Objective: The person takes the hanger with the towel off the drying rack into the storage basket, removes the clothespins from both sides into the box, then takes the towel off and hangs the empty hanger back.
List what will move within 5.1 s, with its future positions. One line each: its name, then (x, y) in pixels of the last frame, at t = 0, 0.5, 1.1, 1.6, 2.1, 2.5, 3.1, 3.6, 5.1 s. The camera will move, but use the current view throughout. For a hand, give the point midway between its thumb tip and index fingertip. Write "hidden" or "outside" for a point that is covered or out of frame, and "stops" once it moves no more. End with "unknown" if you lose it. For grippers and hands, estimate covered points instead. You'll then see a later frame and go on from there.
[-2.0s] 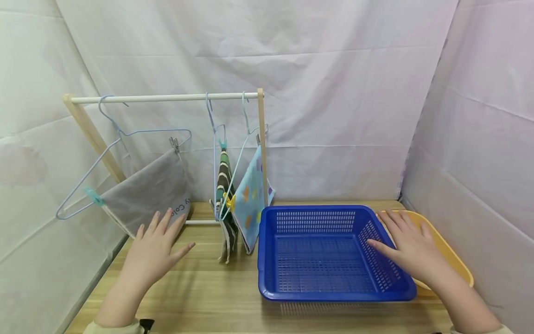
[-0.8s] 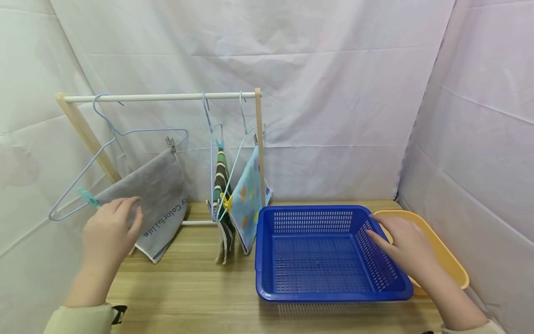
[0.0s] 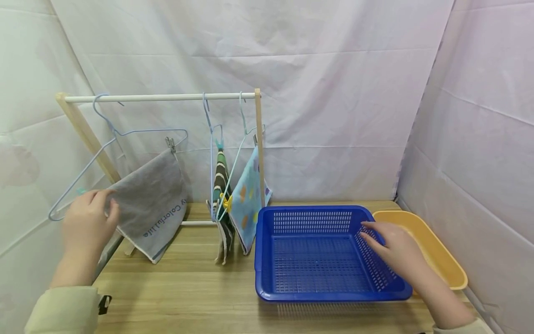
light blue wire hanger: (118, 136) (118, 136) (119, 137) (120, 137) (121, 136) (121, 137) (119, 130) (113, 130) (93, 149)
gray towel with lettering: (150, 199) (150, 199) (151, 198) (152, 199) (155, 198) (155, 201) (156, 196) (163, 194) (167, 211)
gray clothespin: (171, 145) (171, 145) (171, 145) (172, 143) (173, 143) (175, 144) (177, 137) (179, 133) (185, 142)
teal clothespin: (83, 192) (83, 192) (83, 192) (97, 200) (100, 200) (99, 201) (102, 197) (102, 202) (90, 237)
left hand: (106, 195) (90, 185) (74, 187) (73, 190) (76, 195) (72, 194) (75, 189) (74, 196) (56, 234)
right hand: (364, 230) (362, 234) (359, 239) (355, 242) (349, 245) (346, 246) (340, 245) (338, 248) unknown

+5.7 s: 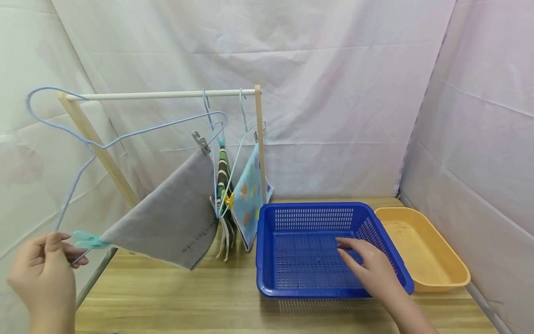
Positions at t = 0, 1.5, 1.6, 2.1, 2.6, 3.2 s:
light blue wire hanger: (97, 148) (179, 152) (185, 152) (199, 155) (226, 144) (258, 118)
gray towel with lettering: (173, 213) (211, 235) (214, 234) (216, 240) (261, 260) (282, 236)
gray clothespin: (201, 142) (281, 174) (285, 175) (302, 191) (327, 181) (352, 157)
teal clothespin: (90, 241) (132, 244) (136, 245) (138, 250) (161, 234) (194, 208)
left hand: (59, 235) (107, 233) (111, 231) (114, 235) (139, 219) (177, 192)
right hand: (339, 247) (338, 242) (338, 241) (337, 241) (338, 240) (347, 233)

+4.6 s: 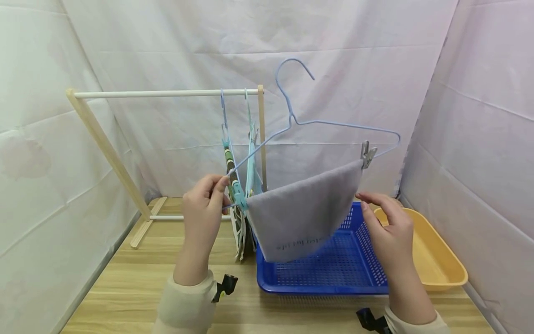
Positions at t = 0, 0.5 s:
light blue wire hanger: (293, 122) (302, 142)
gray towel with lettering: (302, 213) (308, 234)
gray clothespin: (367, 155) (375, 177)
teal clothespin: (240, 198) (245, 215)
left hand: (228, 181) (233, 200)
right hand: (365, 199) (381, 199)

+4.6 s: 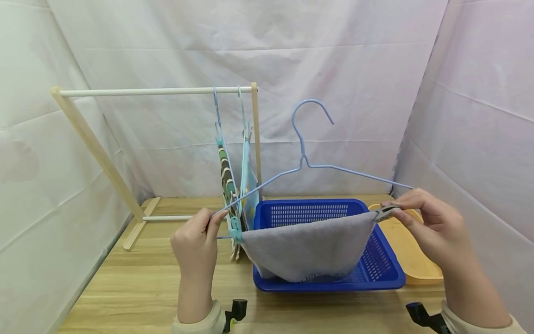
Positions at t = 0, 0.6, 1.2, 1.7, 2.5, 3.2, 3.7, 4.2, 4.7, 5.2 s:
gray clothespin: hidden hidden (397, 215) (399, 225) (402, 227) (400, 241) (393, 249) stops
right hand: (397, 215) (406, 213) (413, 218) (410, 225) (406, 224) (405, 236) (409, 238) (403, 227) (393, 220) (375, 217)

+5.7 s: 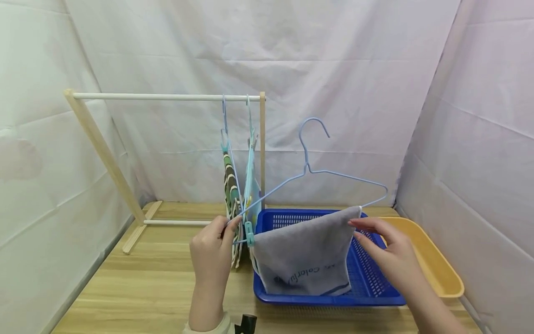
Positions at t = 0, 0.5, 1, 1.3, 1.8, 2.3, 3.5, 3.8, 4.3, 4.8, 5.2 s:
light blue wire hanger: (307, 171) (313, 174) (319, 176) (321, 177) (325, 179) (329, 180) (340, 185) stops
gray towel with lettering: (305, 254) (303, 258) (300, 261) (299, 262) (300, 264) (297, 270) (340, 250) (342, 250) (344, 250) (347, 250) (350, 250)
teal clothespin: (249, 234) (254, 236) (258, 238) (261, 239) (263, 239) (267, 240) (274, 240) (275, 241) (277, 240) (279, 239) (281, 237)
left hand: (235, 226) (239, 230) (245, 232) (244, 234) (247, 234) (252, 235) (261, 234) stops
right hand: (355, 230) (330, 229) (312, 231) (303, 233) (291, 234) (276, 237) (274, 237) (276, 237) (279, 237) (284, 234) (290, 231)

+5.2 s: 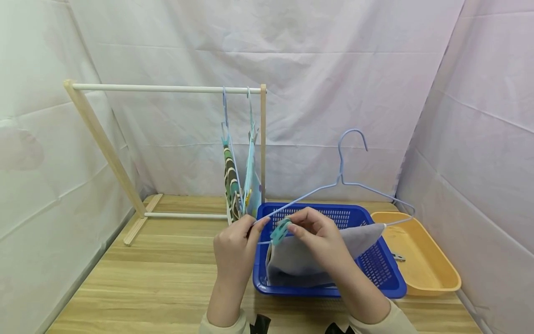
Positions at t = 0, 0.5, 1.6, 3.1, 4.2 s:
light blue wire hanger: (341, 181) (335, 178) (325, 172) stops
gray towel with lettering: (349, 244) (307, 260) (308, 254) (309, 249) (311, 250)
teal clothespin: (280, 231) (290, 231) (340, 229) (371, 226) (400, 237)
left hand: (261, 228) (255, 229) (247, 228) (243, 225) (245, 224)
right hand: (289, 225) (297, 226) (351, 224) (381, 224) (404, 232)

